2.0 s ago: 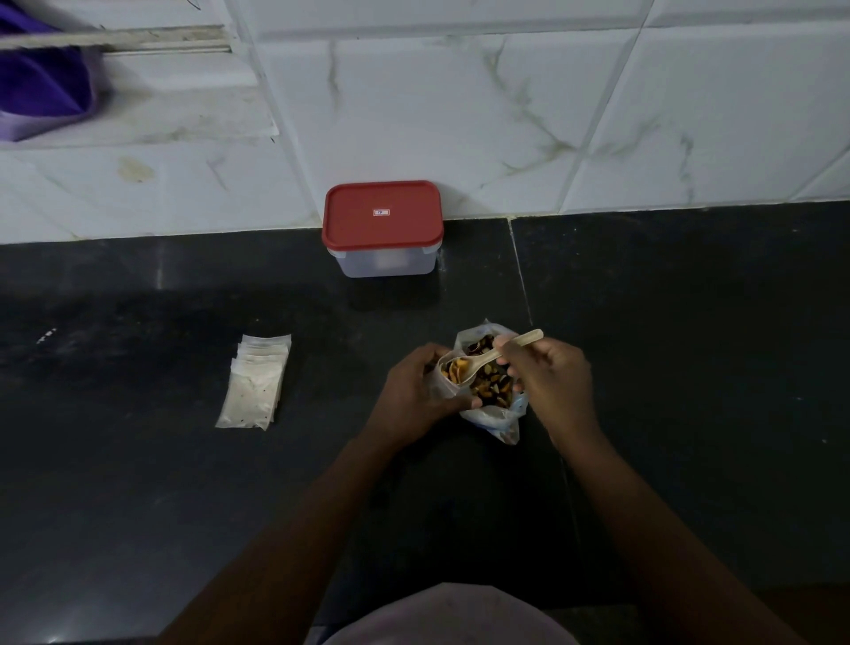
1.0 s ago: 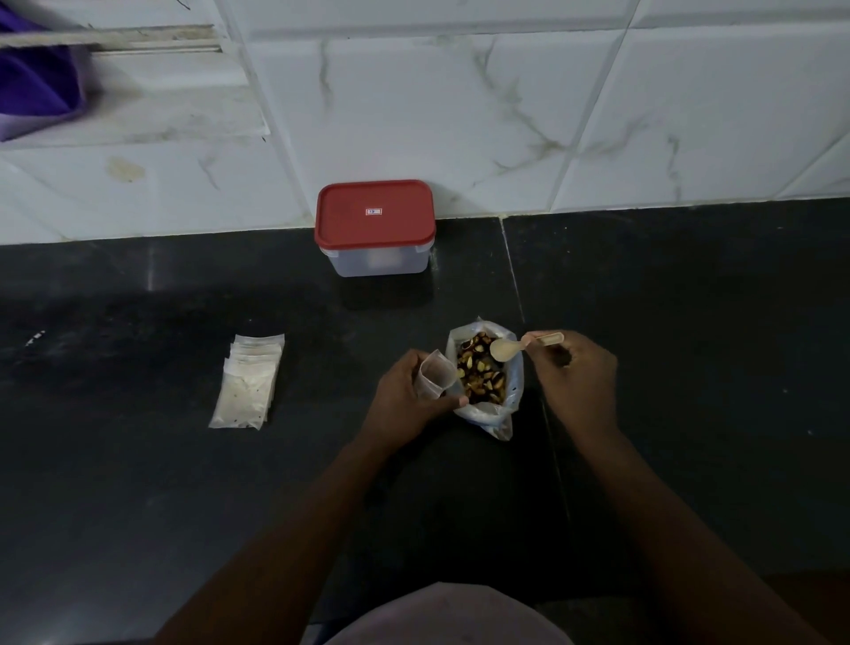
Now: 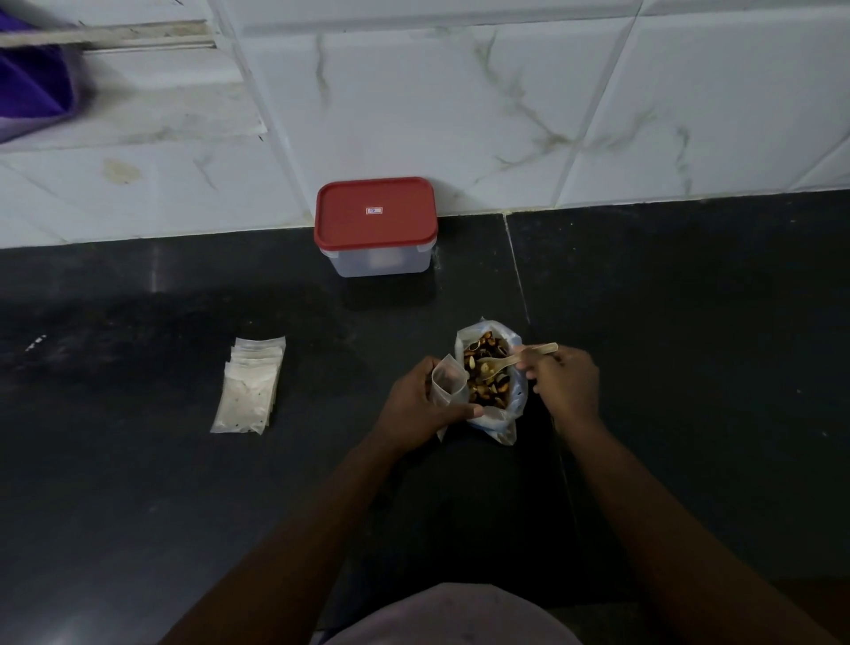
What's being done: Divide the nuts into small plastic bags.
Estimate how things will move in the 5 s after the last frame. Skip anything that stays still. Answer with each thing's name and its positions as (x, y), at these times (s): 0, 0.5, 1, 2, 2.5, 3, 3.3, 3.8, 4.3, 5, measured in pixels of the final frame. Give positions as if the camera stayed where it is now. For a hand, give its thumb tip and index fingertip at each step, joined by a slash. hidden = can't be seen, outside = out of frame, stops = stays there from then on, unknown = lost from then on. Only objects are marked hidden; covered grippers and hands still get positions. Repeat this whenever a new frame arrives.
small wooden spoon: (513, 359) (520, 355) (530, 345) (474, 364) (521, 349) (510, 349) (507, 347) (525, 347) (479, 355) (503, 370)
small clear zip bag: (449, 382) (447, 380) (444, 368) (446, 367) (431, 369) (445, 375) (444, 375) (438, 370) (440, 369) (427, 366)
left hand: (478, 408)/(457, 375) (474, 405)/(451, 369) (472, 391)/(449, 353) (470, 387)/(453, 355) (461, 388)/(437, 356) (473, 396)/(450, 360) (473, 397)/(451, 361) (466, 391)/(443, 350) (466, 390)/(448, 356) (450, 391)/(431, 355)
right hand: (521, 348)/(517, 359) (530, 348)/(524, 355) (544, 339)/(537, 340) (479, 369)/(476, 351) (530, 341)/(530, 350) (515, 347)/(515, 345) (519, 339)/(513, 352) (538, 340)/(533, 350) (488, 352)/(486, 348) (507, 368)/(507, 360)

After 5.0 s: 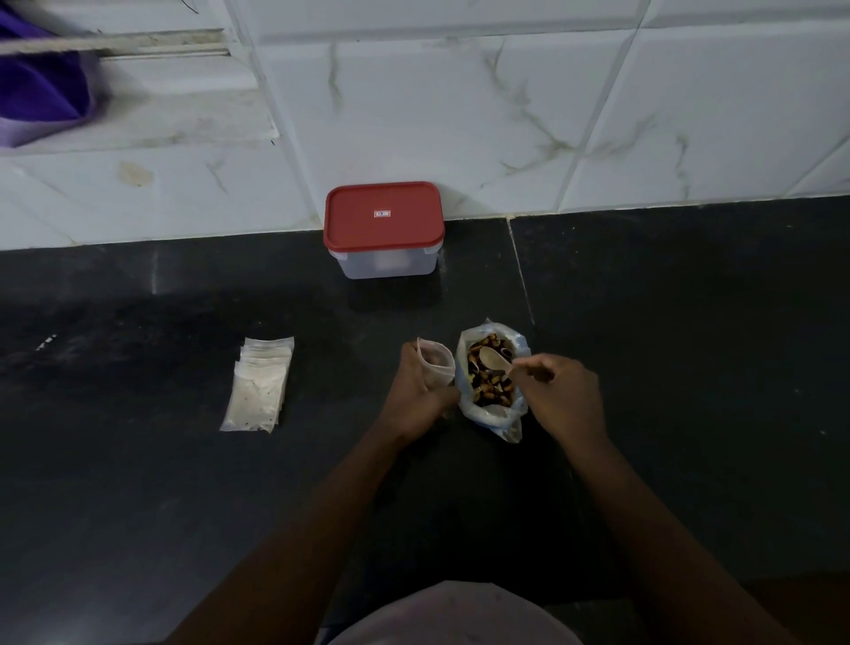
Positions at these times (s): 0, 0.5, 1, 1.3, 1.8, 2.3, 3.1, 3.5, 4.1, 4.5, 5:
small clear zip bag: (436, 364) (449, 365) (414, 372) (399, 371) (388, 380) (380, 383) (381, 381) (377, 369) (378, 363) (371, 372) (371, 369)
left hand: (458, 389)/(439, 354) (452, 385)/(444, 351) (393, 346)/(410, 352) (377, 349)/(390, 362) (369, 356)/(376, 352) (362, 359)/(366, 372) (375, 388)/(370, 372) (369, 373)/(365, 370) (355, 361)/(362, 353) (351, 347)/(361, 353) (356, 344)/(365, 346)
right hand: (514, 366)/(513, 359) (461, 363)/(467, 335) (438, 351)/(435, 335) (422, 351)/(420, 330) (406, 354)/(405, 333) (391, 359)/(391, 347) (393, 359)/(398, 340) (384, 346)/(396, 329) (383, 347)/(385, 340) (388, 345)/(385, 349) (381, 343)/(380, 345)

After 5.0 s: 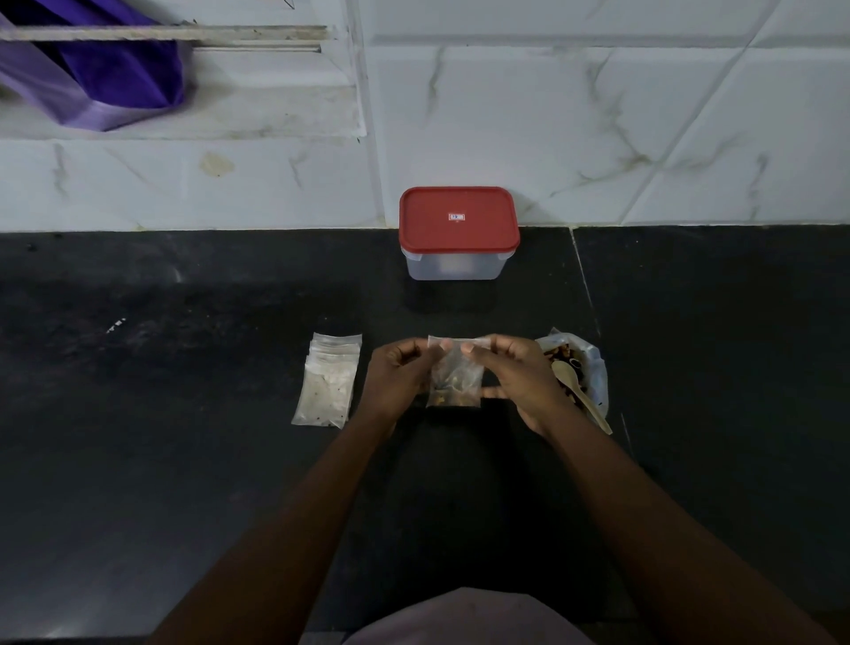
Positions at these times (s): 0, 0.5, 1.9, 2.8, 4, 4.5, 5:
small clear zip bag: (456, 372) (449, 363) (431, 345) stops
small clear zip bag: (324, 390) (324, 390) (324, 390) (321, 383) (401, 373) (438, 387) (457, 387)
left hand: (440, 347)/(446, 349) (433, 344)/(439, 345) (405, 337)/(408, 323) (338, 382)/(290, 357) (434, 395)/(388, 325) (474, 417)/(453, 344) (487, 411)/(470, 345)
right hand: (467, 347)/(462, 349) (478, 341)/(470, 341) (449, 335)/(444, 327) (366, 369)/(362, 363) (417, 357)/(408, 368) (439, 389)/(438, 375) (460, 390)/(456, 383)

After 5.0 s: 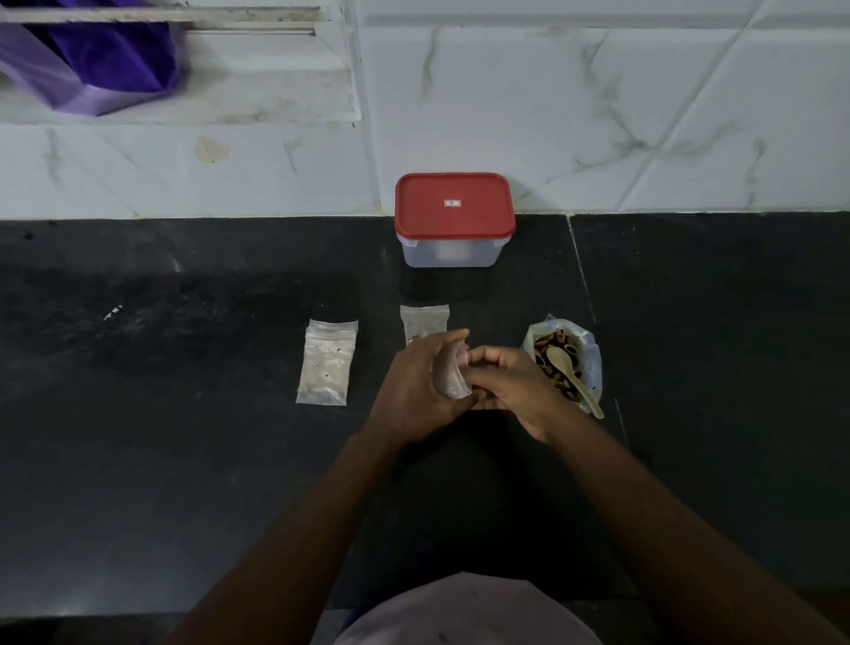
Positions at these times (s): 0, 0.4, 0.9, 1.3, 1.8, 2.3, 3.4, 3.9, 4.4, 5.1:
small wooden spoon: (575, 380) (575, 380) (575, 380) (575, 380) (573, 381) (584, 377) (584, 355) (585, 358) (595, 344) (553, 359)
small clear zip bag: (452, 371) (464, 370) (462, 371) (465, 368) (504, 367) (518, 380) (525, 382) (527, 384) (520, 375) (532, 375)
left hand: (481, 394)/(464, 329) (489, 387)/(474, 340) (490, 390)/(477, 349) (487, 379)/(476, 348) (533, 386)/(516, 350) (543, 401)/(525, 366) (553, 393)/(536, 372) (554, 398)/(536, 371) (547, 396)/(529, 359) (559, 387)/(543, 366)
right hand: (454, 373)/(450, 367) (470, 357)/(484, 354) (463, 373)/(459, 378) (472, 361)/(470, 357) (587, 385)/(598, 381) (596, 387)/(605, 384) (606, 339)/(603, 349) (613, 347)/(601, 354) (625, 335)/(611, 339) (561, 357)/(555, 351)

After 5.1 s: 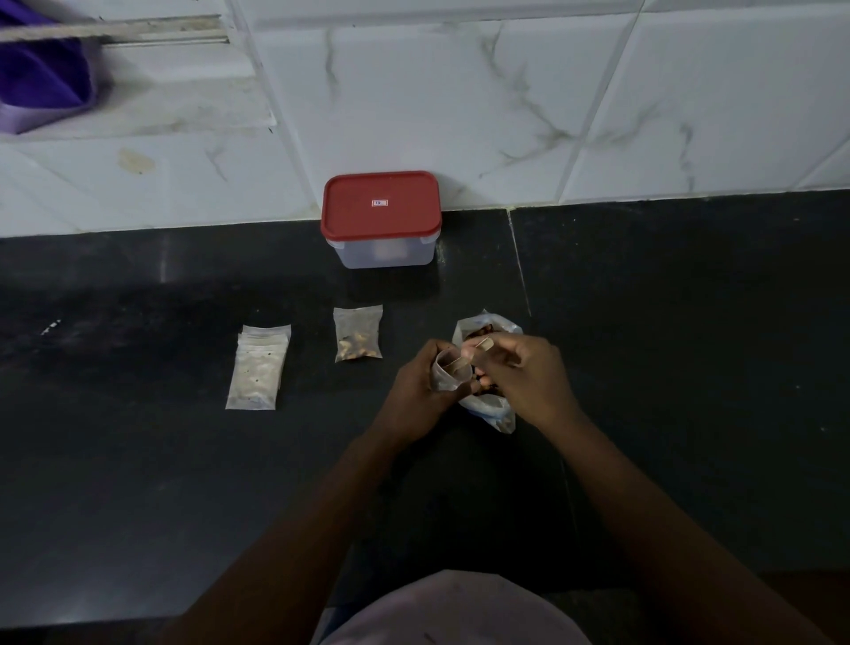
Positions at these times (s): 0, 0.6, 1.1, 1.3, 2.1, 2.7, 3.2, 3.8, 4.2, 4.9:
small wooden spoon: (473, 354) (499, 326) (513, 340) (504, 346) (505, 355) (513, 355) (522, 333) (479, 341) (455, 360) (503, 324)
small clear zip bag: (452, 371) (434, 366) (438, 380) (440, 380) (446, 381) (440, 376) (435, 367) (443, 371) (443, 374) (431, 368)
left hand: (475, 382)/(461, 362) (462, 383)/(447, 358) (459, 396)/(442, 367) (459, 396)/(445, 364) (463, 395)/(452, 366) (462, 388)/(448, 360) (462, 385)/(445, 350) (469, 387)/(451, 357) (472, 386)/(459, 368) (463, 382)/(447, 358)
right hand: (471, 352)/(467, 346) (527, 325)/(519, 314) (524, 342)/(521, 330) (514, 349)/(511, 338) (520, 343)/(518, 354) (531, 342)/(523, 353) (548, 320)/(537, 323) (495, 322)/(489, 329) (449, 364)/(444, 360) (530, 316)/(524, 310)

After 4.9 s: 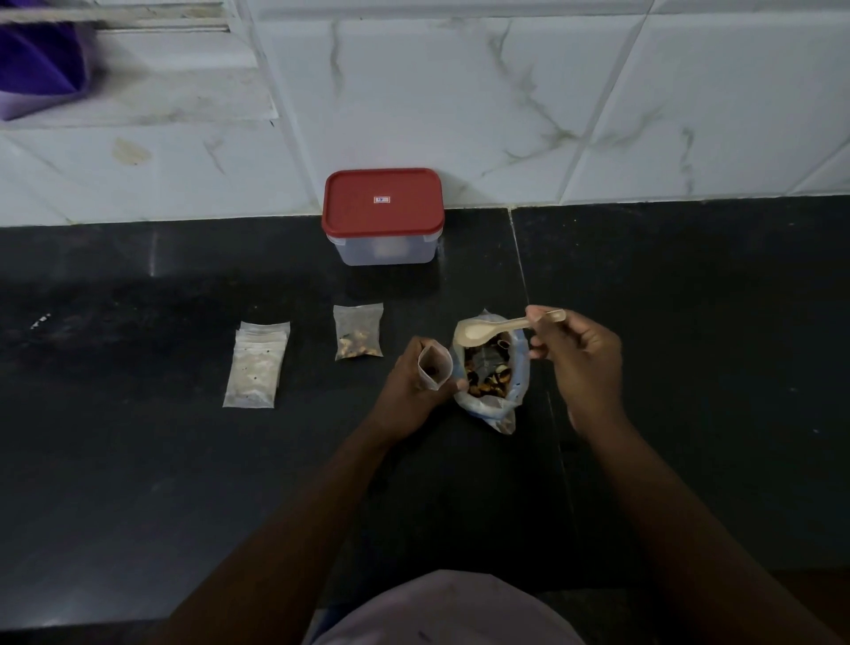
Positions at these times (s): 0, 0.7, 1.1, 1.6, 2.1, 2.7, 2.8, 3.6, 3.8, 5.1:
small wooden spoon: (509, 324) (506, 357) (509, 359) (520, 353) (478, 351) (452, 381) (457, 376) (506, 360) (504, 364) (509, 358)
small clear zip bag: (434, 367) (431, 380) (433, 380) (432, 380) (435, 377) (434, 378) (434, 379) (432, 377) (432, 377) (421, 389)
left hand: (466, 382)/(450, 358) (460, 405)/(443, 370) (459, 406)/(444, 371) (459, 404)/(444, 371) (465, 399)/(448, 369) (458, 395)/(445, 376) (461, 397)/(447, 374) (460, 397)/(446, 368) (460, 396)/(447, 368) (409, 377)/(410, 373)
right hand: (536, 317)/(529, 311) (517, 343)/(515, 348) (527, 341)/(518, 354) (545, 337)/(533, 348) (499, 328)/(492, 335) (456, 388)/(447, 374) (463, 383)/(456, 366) (517, 351)/(528, 339) (502, 354)/(507, 340) (435, 366)/(426, 358)

